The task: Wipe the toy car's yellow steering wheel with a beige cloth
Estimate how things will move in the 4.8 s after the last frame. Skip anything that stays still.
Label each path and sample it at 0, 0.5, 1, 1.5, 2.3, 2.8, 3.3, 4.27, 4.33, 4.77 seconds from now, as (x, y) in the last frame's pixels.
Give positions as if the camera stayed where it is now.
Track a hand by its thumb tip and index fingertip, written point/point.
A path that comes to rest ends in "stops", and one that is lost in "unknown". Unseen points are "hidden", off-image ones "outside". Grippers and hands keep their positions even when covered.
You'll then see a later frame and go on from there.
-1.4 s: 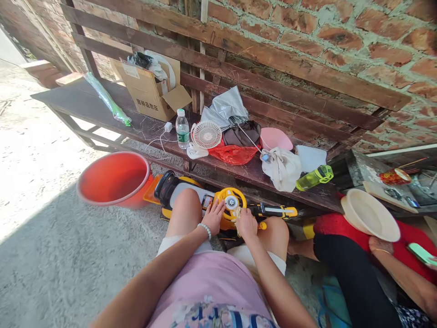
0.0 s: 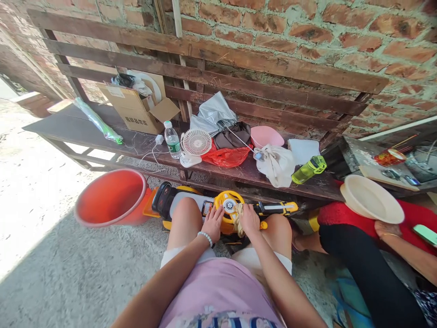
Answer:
beige cloth: (238, 218) (246, 208) (229, 229) (239, 202) (240, 234) (227, 198) (215, 203) (221, 225) (219, 224) (235, 232)
right hand: (241, 212)/(242, 209) (229, 198)/(227, 196) (232, 225)/(228, 221) (235, 196)/(236, 186) (238, 222)/(240, 217) (229, 198)/(228, 191) (220, 205)/(214, 203) (222, 233)/(224, 219) (220, 234)/(220, 219) (236, 217)/(233, 206)

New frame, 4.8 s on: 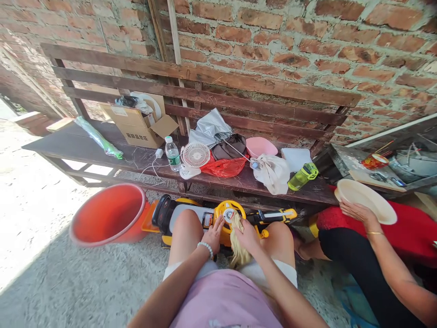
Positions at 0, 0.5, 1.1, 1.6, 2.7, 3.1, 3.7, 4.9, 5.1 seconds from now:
beige cloth: (238, 242) (217, 215) (240, 239) (230, 240) (230, 218) (228, 231) (226, 216) (237, 242) (230, 213)
right hand: (237, 227)/(234, 215) (219, 215)/(214, 214) (243, 221)/(241, 218) (226, 227)/(223, 216) (233, 218)/(228, 208) (236, 238)/(228, 228) (231, 224)/(225, 214) (241, 227)/(235, 219) (236, 222)/(228, 210)

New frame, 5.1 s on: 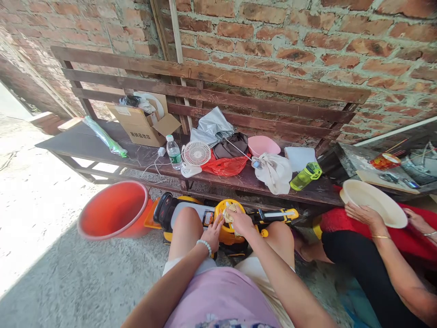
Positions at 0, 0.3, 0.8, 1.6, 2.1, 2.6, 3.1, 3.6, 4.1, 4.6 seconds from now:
beige cloth: (230, 212) (232, 213) (227, 228) (227, 218) (237, 214) (229, 214) (229, 223) (229, 219) (238, 208) (228, 204)
right hand: (236, 221)/(228, 209) (235, 219)/(229, 210) (233, 235)/(229, 226) (233, 226)/(226, 217) (237, 219)/(234, 212) (237, 217)/(232, 210) (233, 226)/(229, 220) (235, 224)/(227, 219) (240, 215)/(233, 209) (233, 207)/(225, 201)

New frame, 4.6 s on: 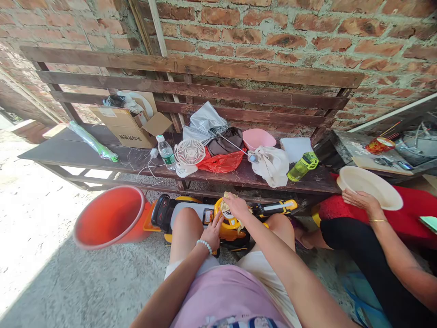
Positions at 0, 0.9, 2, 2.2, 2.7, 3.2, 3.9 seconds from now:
beige cloth: (227, 201) (232, 237) (234, 199) (235, 215) (239, 231) (228, 222) (213, 209)
right hand: (231, 203)/(223, 199) (228, 218)/(225, 206) (237, 205)/(231, 194) (235, 205)/(231, 194) (239, 225)/(241, 209) unknown

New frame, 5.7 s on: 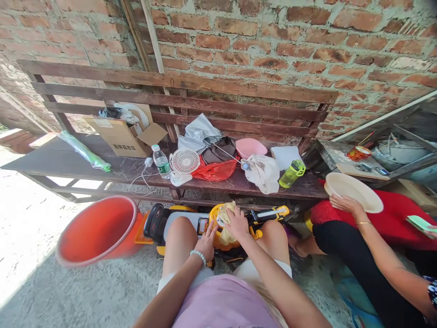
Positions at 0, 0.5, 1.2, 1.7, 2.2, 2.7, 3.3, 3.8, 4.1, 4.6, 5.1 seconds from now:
beige cloth: (226, 221) (244, 230) (271, 220) (257, 224) (266, 224) (255, 219) (244, 226) (239, 236) (237, 241) (271, 245) (258, 239)
left hand: (209, 247)/(217, 224) (209, 246)/(217, 223) (207, 246)/(216, 222) (209, 241)/(215, 224) (206, 244)/(216, 224) (207, 245)/(217, 223) (209, 247)/(216, 223) (209, 248)/(216, 222) (210, 244)/(216, 223) (218, 241)/(224, 223) (225, 230)/(226, 215)
right hand: (227, 223)/(227, 209) (246, 219)/(242, 204) (276, 213)/(276, 209) (257, 213)/(254, 211) (267, 213)/(266, 212) (257, 213)/(256, 209) (251, 217)/(250, 203) unknown

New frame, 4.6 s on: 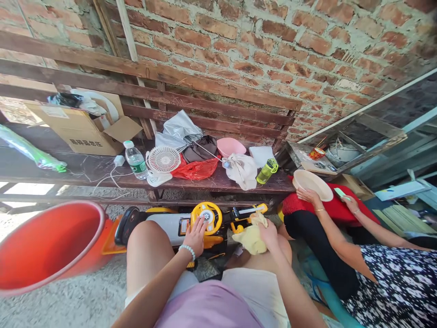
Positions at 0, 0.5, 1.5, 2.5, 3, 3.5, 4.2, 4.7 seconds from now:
beige cloth: (251, 237) (239, 234) (254, 218) (238, 221) (252, 216) (259, 216) (254, 224) (240, 231)
left hand: (200, 240)/(207, 222) (208, 229)/(208, 214) (209, 226)/(210, 211) stops
right hand: (260, 223)/(257, 219) (246, 227)/(241, 213) (251, 208)/(251, 208) (240, 211)/(237, 208) (257, 210)/(255, 206) (264, 212)/(263, 206) (259, 219)/(256, 213) (244, 230)/(243, 220)

